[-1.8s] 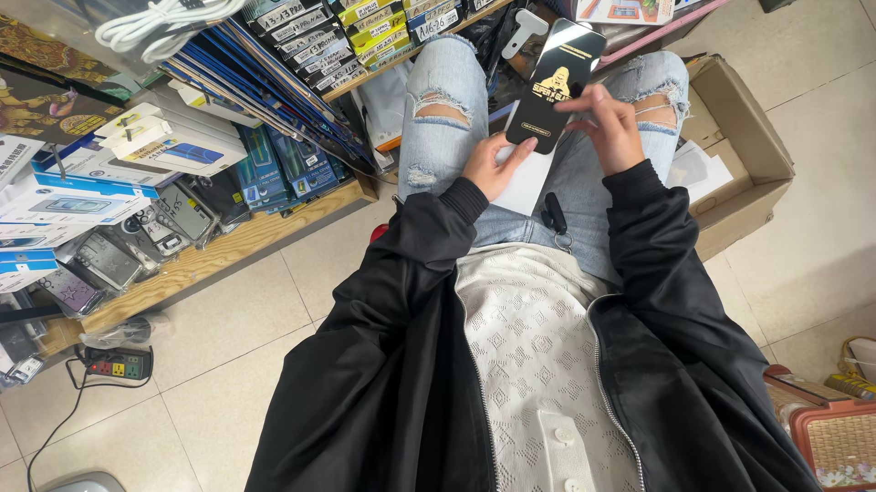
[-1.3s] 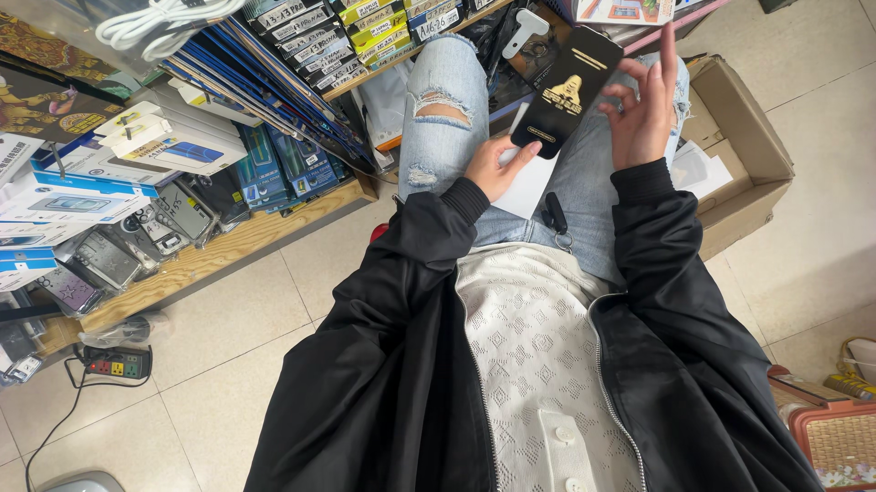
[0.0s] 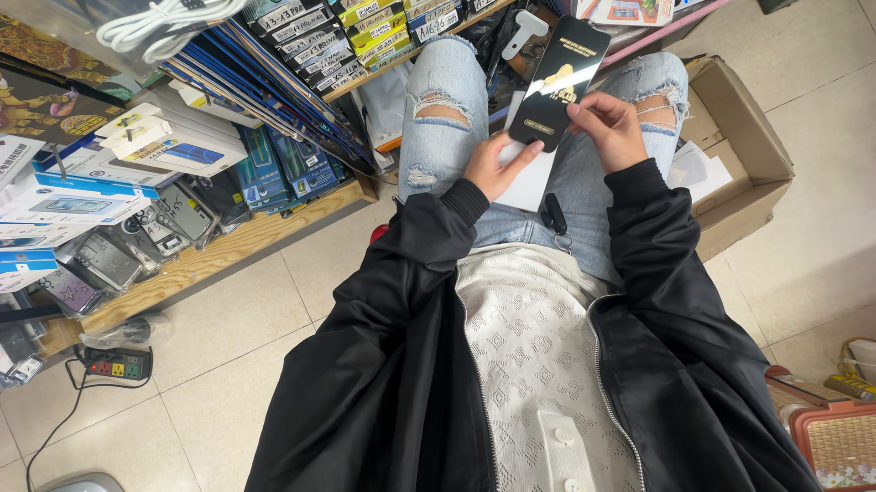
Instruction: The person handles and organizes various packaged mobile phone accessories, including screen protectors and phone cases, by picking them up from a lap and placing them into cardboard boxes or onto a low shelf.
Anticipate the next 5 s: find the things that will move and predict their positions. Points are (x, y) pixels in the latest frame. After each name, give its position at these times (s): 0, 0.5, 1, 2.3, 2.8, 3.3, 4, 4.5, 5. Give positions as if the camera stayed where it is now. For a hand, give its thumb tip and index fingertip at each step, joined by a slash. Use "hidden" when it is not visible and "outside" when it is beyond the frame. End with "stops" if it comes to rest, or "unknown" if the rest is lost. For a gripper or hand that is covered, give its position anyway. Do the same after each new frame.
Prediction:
black screen protector with gold logo: (558, 85) (612, 56) (612, 54) (605, 57) (596, 61) (586, 67) (569, 75) (565, 98) (563, 103)
white protector sleeve: (526, 171) (520, 129) (524, 145) (530, 150) stops
left hand: (535, 144)/(538, 141) (522, 135)/(479, 93) (523, 135)/(522, 134) (529, 138)/(528, 140) (522, 131)/(520, 134) (518, 128)/(515, 126) (517, 127)/(514, 124) (522, 131)/(522, 128) (522, 132)/(522, 128)
right hand: (571, 107)/(573, 115) (615, 82)/(615, 92) (614, 83)/(613, 91) (600, 91)/(596, 102) (585, 96)/(584, 111) (587, 93)/(588, 107) (569, 107)/(573, 118) (609, 84)/(634, 40) (588, 95)/(588, 62)

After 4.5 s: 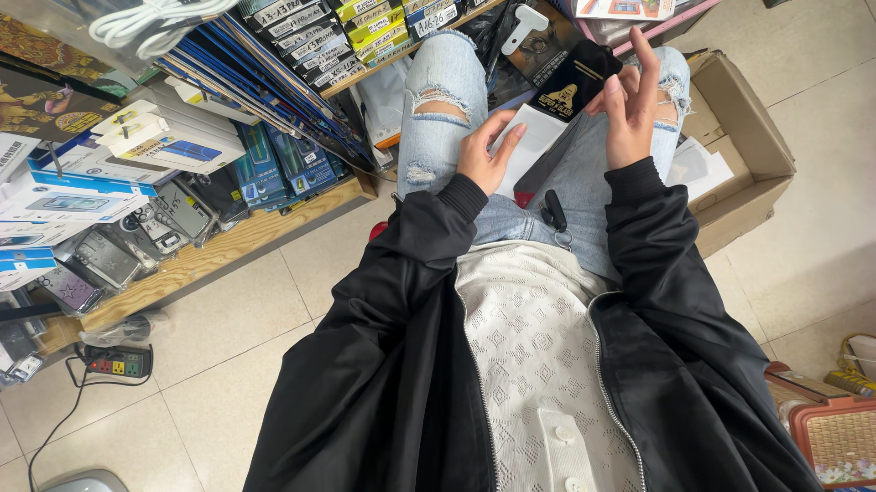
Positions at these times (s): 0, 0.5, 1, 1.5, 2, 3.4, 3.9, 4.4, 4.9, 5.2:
black screen protector with gold logo: (565, 93) (563, 99) (546, 98) (544, 96) (544, 99) hidden hidden hidden hidden hidden
white protector sleeve: (526, 149) (528, 149) (525, 148) (525, 146) (526, 144) (538, 113) (732, 94) (706, 180) (680, 174) (670, 180)
left hand: (521, 127)/(521, 124) (521, 128)/(522, 124) (519, 125)/(520, 123) (516, 123)/(517, 121) (516, 122)/(516, 121) (526, 120)/(522, 105) (541, 129)/(544, 124) (565, 138)/(567, 132) stops
right hand: (610, 79)/(635, 34) (588, 90)/(589, 56) (563, 106)/(552, 81) (566, 104)/(553, 80) (562, 109)/(551, 90) (556, 113)/(552, 117) (763, 72)/(773, 59) (705, 185)/(710, 189) (673, 184)/(677, 186) (662, 188)/(667, 190)

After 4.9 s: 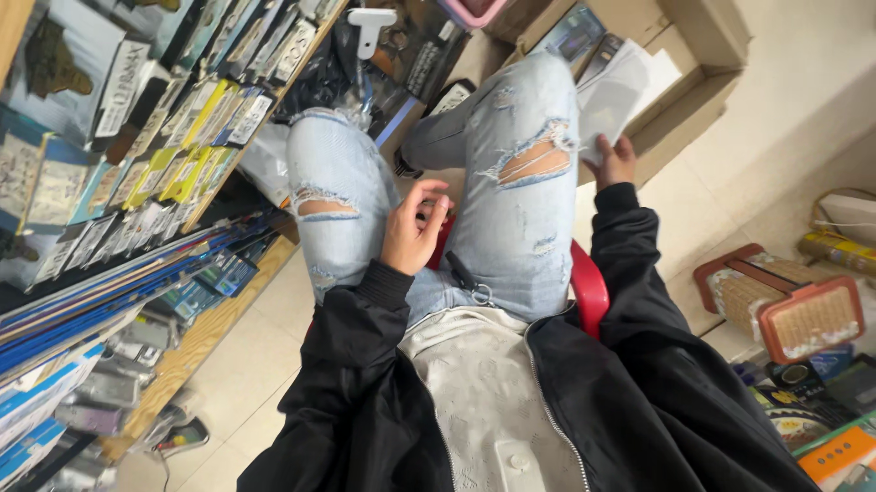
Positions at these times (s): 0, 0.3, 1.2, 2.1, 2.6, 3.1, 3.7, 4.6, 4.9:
white protector sleeve: (606, 116) (598, 126) (603, 87) hidden hidden hidden hidden hidden hidden
stack of white protector sleeves: (620, 75) (620, 75) (620, 75) (588, 107) (604, 84) (604, 88) (580, 64) (576, 32) (581, 24)
white protector sleeve: hidden hidden hidden hidden hidden hidden (640, 1) (604, 73) (599, 70)
left hand: (444, 200)/(446, 189) (449, 204)/(450, 192) (443, 185)/(444, 175) (448, 178)/(447, 169) (453, 170)/(452, 165) (454, 162)/(453, 157) (590, 42)/outside (564, 31)/(594, 9) (575, 28)/(608, 17)
right hand: (600, 133)/(607, 130) (591, 141)/(597, 138) (592, 129)/(604, 127) (576, 126)/(595, 142) (598, 98)/(608, 109) (599, 105)/(607, 105) (589, 129)/(558, 115) (591, 114)/(589, 125) (592, 115)/(591, 124)

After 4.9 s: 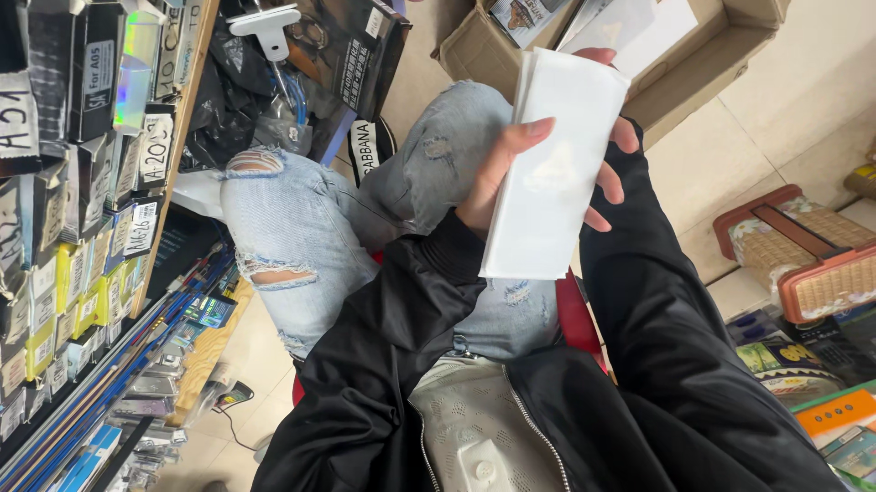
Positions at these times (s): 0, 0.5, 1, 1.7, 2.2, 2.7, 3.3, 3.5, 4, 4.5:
stack of white protector sleeves: (550, 164) (560, 160) (575, 173) (543, 176) (536, 164) (538, 164) (555, 172) (563, 169) (559, 176) (566, 181)
white protector sleeve: (609, 27) (631, 27) (627, 159) hidden hidden hidden hidden hidden hidden hidden
silver and black tempered glass box: (600, 17) (600, 17) (600, 17) (600, 17) (604, 11) (605, 24) (644, 267) (639, 399) outside outside
left hand: (548, 124)/(607, 64) (562, 118)/(611, 51) (596, 144)/(586, 56) (519, 137)/(586, 74) (504, 115)/(574, 45) (511, 109)/(579, 54) (533, 125)/(551, 64) (552, 137)/(555, 61) (553, 160)/(533, 64) (578, 170)/(539, 83)
right hand: (600, 83)/(599, 90) (628, 58)/(628, 69) (642, 176)/(651, 164) (611, 84)/(631, 58) (576, 52)/(565, 20) (566, 56)/(564, 20) (601, 194)/(684, 129) (605, 263)/(679, 204) (607, 321)/(665, 256) (608, 312)/(640, 250)

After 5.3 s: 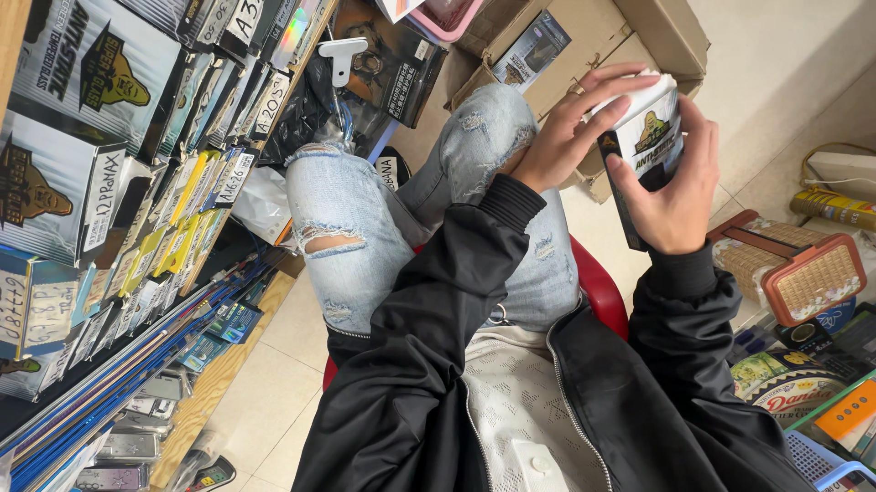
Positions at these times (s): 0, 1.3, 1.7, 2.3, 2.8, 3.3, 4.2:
silver and black tempered glass box: (646, 153) (662, 146) (662, 150) (668, 146) (655, 155) (664, 157) (675, 164)
left hand: (621, 101)/(654, 79) (632, 113)/(642, 75) (641, 127)/(666, 95) (639, 119)/(666, 91) (632, 113)/(654, 92) (624, 110)/(638, 105) (643, 137)/(639, 137)
right hand: (617, 155)/(677, 100) (615, 151)/(682, 104) (622, 145)/(704, 92) (619, 152)/(689, 85) (610, 156)/(668, 93) (605, 158)/(687, 116) (619, 167)/(706, 99)

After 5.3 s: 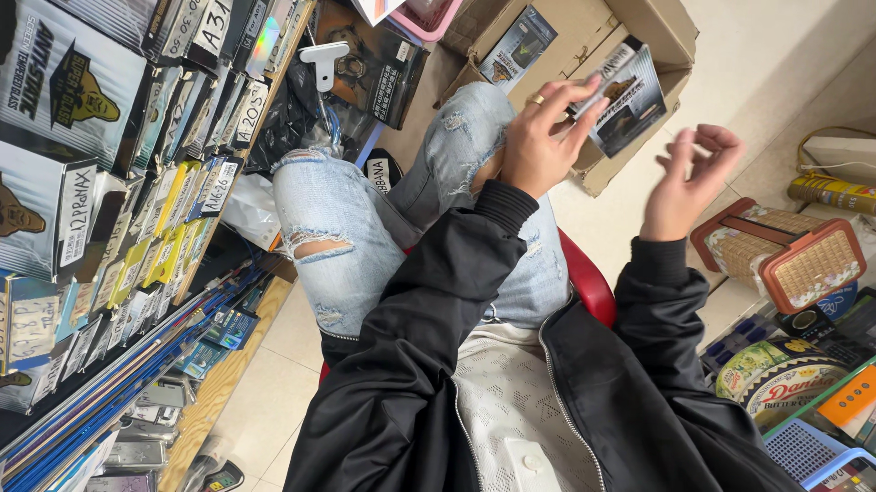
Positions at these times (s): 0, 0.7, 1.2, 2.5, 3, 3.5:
silver and black tempered glass box: (620, 98) (613, 64) (522, 52) (501, 39) hidden hidden
left hand: (602, 104)/(595, 92) (588, 141)/(620, 106) (587, 114)/(598, 83) (579, 112)/(592, 81) (560, 212)/(571, 208) (272, 293)/(249, 288)
right hand: (684, 133)/(696, 132) (617, 95)/(616, 101) (525, 79)/(539, 76) (525, 72)/(542, 62) (530, 47)/(525, 41) (422, 187)/(421, 182)

